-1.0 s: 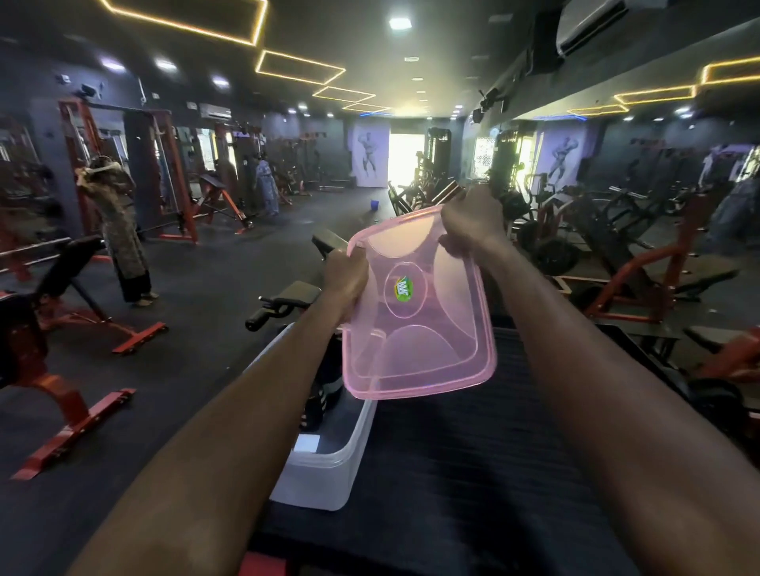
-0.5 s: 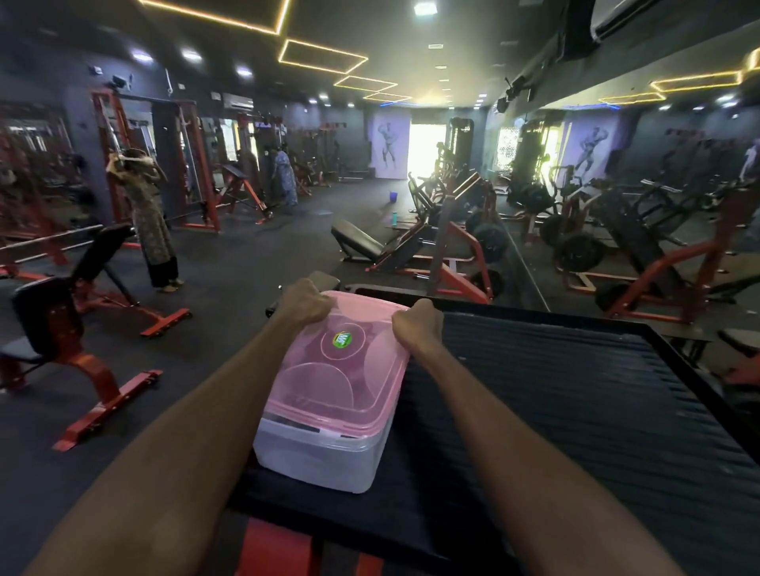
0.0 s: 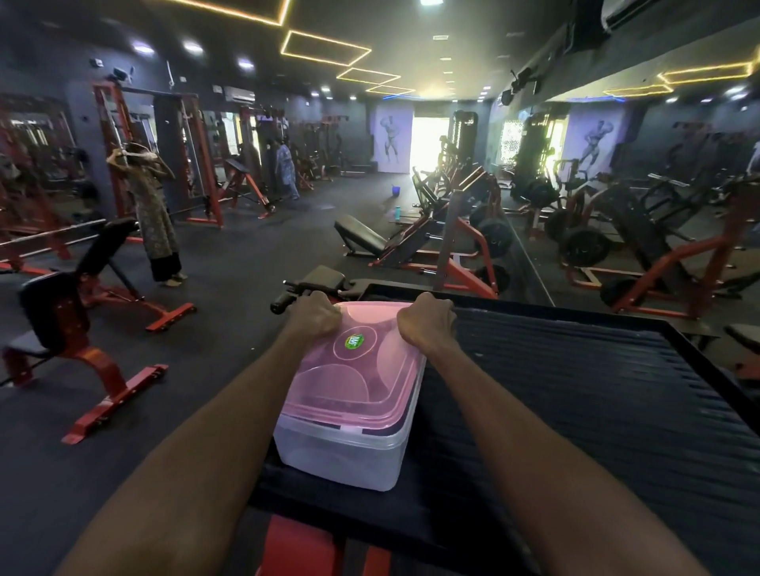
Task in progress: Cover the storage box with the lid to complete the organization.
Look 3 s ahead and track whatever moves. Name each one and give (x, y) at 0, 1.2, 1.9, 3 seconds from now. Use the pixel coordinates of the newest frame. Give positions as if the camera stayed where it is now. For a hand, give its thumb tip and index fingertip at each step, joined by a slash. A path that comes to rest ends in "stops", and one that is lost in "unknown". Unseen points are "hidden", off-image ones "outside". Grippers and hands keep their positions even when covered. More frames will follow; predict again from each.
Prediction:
pink translucent plastic lid: (353, 361) (356, 364) (494, 351) (533, 361)
clear plastic storage box: (347, 428) (348, 426) (488, 413) (528, 418)
left hand: (334, 308)/(325, 316) (322, 325)/(311, 336) (454, 319)/(437, 325) (488, 333)/(470, 339)
right hand: (405, 309)/(409, 318) (397, 340)/(425, 341) (533, 326)/(539, 335) (570, 339)/(582, 352)

